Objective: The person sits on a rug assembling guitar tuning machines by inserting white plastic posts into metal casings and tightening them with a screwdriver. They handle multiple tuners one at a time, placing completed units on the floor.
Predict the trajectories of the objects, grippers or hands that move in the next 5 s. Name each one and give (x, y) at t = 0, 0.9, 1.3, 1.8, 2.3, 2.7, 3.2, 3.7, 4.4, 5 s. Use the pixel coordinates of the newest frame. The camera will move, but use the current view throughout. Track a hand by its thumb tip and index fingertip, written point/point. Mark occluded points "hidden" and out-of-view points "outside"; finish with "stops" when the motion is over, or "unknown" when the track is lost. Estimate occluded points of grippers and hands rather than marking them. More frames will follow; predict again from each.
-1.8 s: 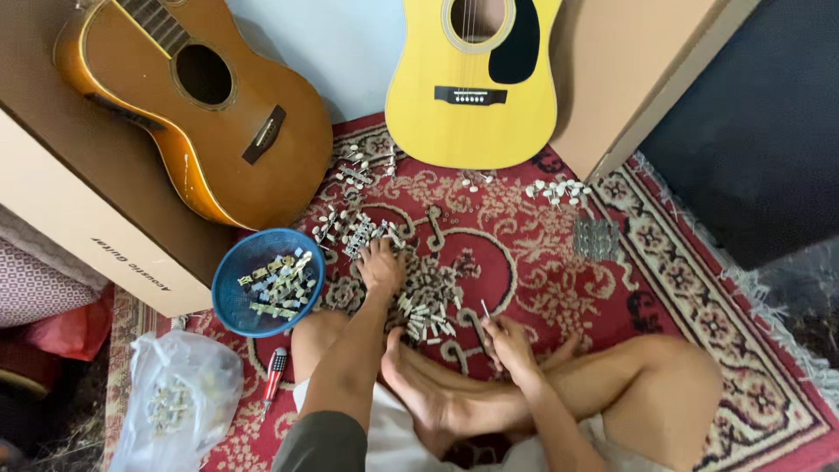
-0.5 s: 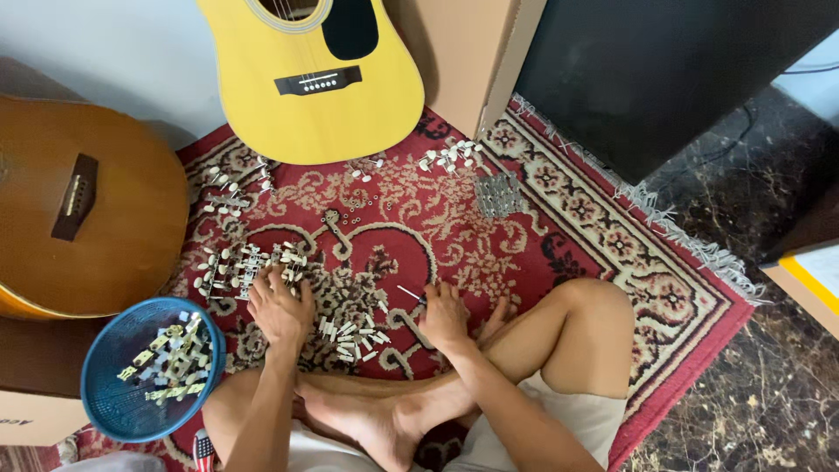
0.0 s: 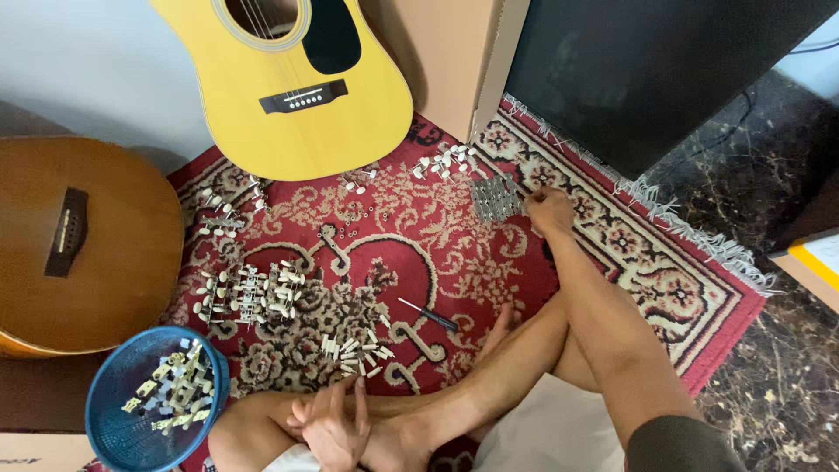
metal tuner base plate: (515, 195) (530, 171) (402, 340) (358, 282) (347, 286) (343, 278) (353, 280) (360, 278) (353, 276) (345, 318)
tuning key shaft with white knob: hidden hidden hidden hidden hidden hidden hidden (475, 150) (438, 167) (424, 295)
left hand: (359, 381)/(353, 385) (368, 369)/(365, 369) (402, 347)/(406, 337) (361, 284)/(370, 288) (354, 292)/(355, 287) (340, 287)/(350, 284) (348, 284)/(360, 287) (357, 280)/(365, 280) (345, 275)/(356, 272) (341, 331)/(344, 323)
right hand: (531, 199)/(532, 201) (530, 190)/(532, 182) (413, 350)/(411, 351) (424, 297)/(424, 301) (418, 296)/(419, 298) (418, 293)/(420, 297) (428, 245)/(433, 242) (479, 148)/(484, 141) (433, 174)/(443, 163) (429, 310)/(426, 290)

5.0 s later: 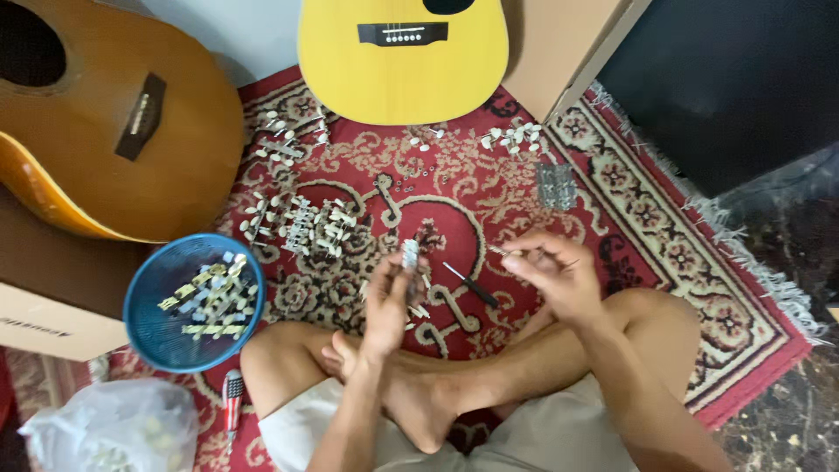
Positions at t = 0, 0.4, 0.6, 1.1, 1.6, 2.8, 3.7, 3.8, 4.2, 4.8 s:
metal tuner base plate: (409, 260) (432, 286) (431, 288) (425, 295) (439, 294) (443, 289) stops
tuning key shaft with white knob: (506, 252) (459, 286) (465, 276) (470, 273) (456, 286) stops
left hand: (408, 269)/(413, 262) (431, 286)/(437, 277) (431, 286)/(435, 278) (448, 290)/(438, 284) (435, 287)/(444, 282) (438, 290)/(447, 288) (445, 289)/(450, 290) (444, 292)/(452, 291) (446, 289)/(456, 289) (441, 292)/(449, 297)
right hand: (507, 268)/(509, 247) (458, 290)/(461, 278) (466, 282)/(470, 270) (473, 276)/(479, 267) (457, 290)/(457, 280) (452, 292)/(459, 276) (458, 289)/(460, 291) (455, 289)/(458, 295) (456, 288)/(459, 298) (454, 296)/(457, 307)

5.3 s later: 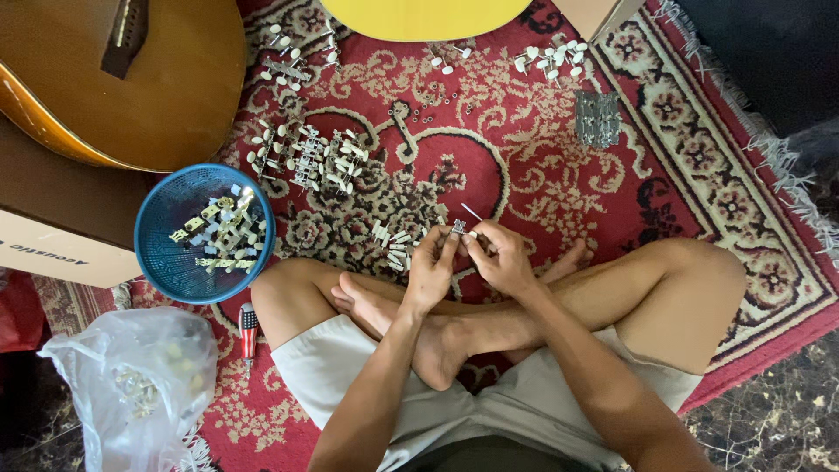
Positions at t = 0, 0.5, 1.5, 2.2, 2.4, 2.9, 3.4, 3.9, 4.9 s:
metal tuner base plate: (456, 232) (425, 222) (417, 196) (408, 193) (413, 200) (427, 201) (385, 202) (346, 208) (312, 203)
tuning key shaft with white knob: (471, 235) (438, 219) (430, 194) (423, 192) (425, 198) (439, 193) (397, 195) (357, 200) (326, 198)
left hand: (453, 235)/(465, 238) (425, 223)/(437, 225) (419, 198)/(428, 202) (413, 199)/(424, 201) (412, 203)/(423, 204) (430, 211)/(434, 200) (385, 205)/(390, 204) (346, 215)/(351, 221) (312, 208)/(319, 214)
right hand: (467, 237)/(470, 243) (475, 222)/(475, 220) (402, 107)/(398, 101) (461, 180)/(462, 172) (482, 195)/(480, 189) (458, 202)/(458, 194) (485, 207)/(488, 201) (487, 196)/(491, 189) (425, 258)/(429, 246)

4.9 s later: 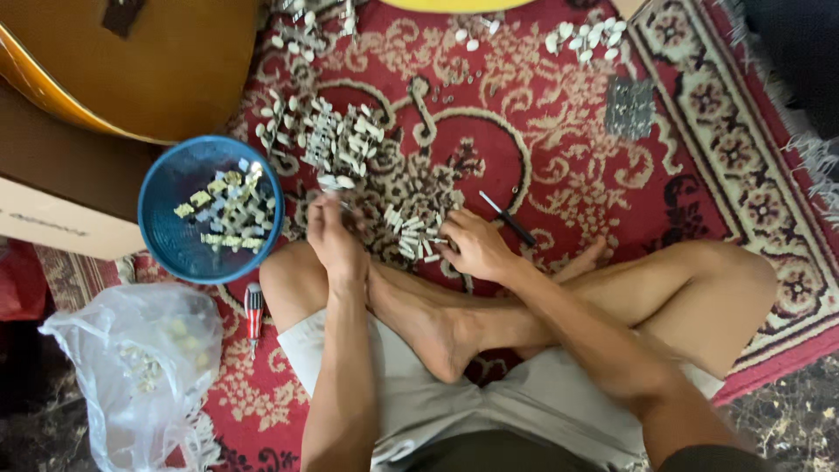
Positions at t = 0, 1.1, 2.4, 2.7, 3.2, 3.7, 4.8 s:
metal tuner base plate: (329, 187) (464, 215) (444, 202) (454, 206) (458, 204) (460, 202) (432, 200)
tuning key shaft with white knob: (343, 182) (481, 208) (460, 198) (463, 199) (470, 201) (476, 202) (447, 195)
small metal gear: (515, 189) (515, 189) (519, 189) (465, 200) (464, 199) hidden hidden
white plastic post: (440, 240) (469, 209) hidden hidden hidden hidden hidden
left hand: (328, 193)/(336, 199) (466, 213)/(458, 203) (443, 207)/(440, 202) (448, 209)/(445, 203) (453, 211)/(452, 201) (460, 209)/(458, 203) (433, 206)/(431, 203)
right hand: (442, 248)/(447, 237) (471, 206)/(467, 207) (500, 188)/(503, 182) (468, 204)/(466, 196) (465, 206)/(470, 195) (462, 205)/(468, 200) (498, 190)/(501, 186)

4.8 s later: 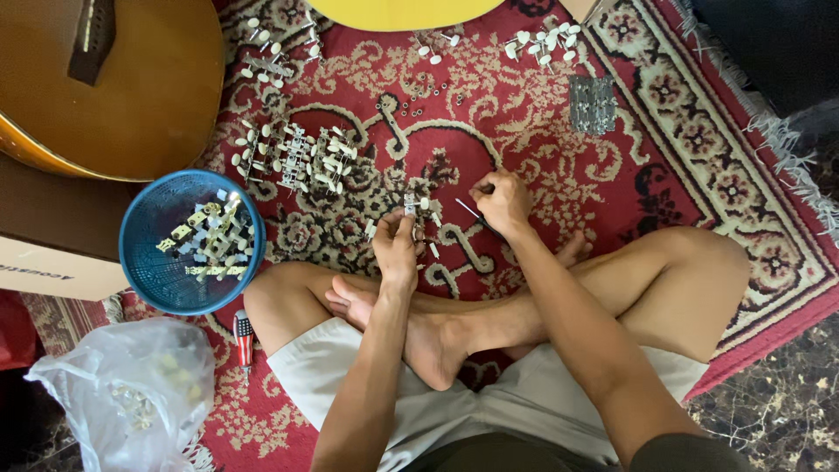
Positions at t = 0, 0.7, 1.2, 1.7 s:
metal tuner base plate: (409, 210) (427, 212) (431, 213) (435, 211)
tuning key shaft with white knob: (423, 203) hidden hidden (449, 211)
left hand: (411, 216)/(408, 213) (424, 217)/(421, 210) (434, 219)/(431, 215) (434, 221)/(435, 224)
right hand: (475, 193)/(477, 190) (435, 213)/(437, 212) (439, 215)/(447, 203) (434, 219)/(440, 206)

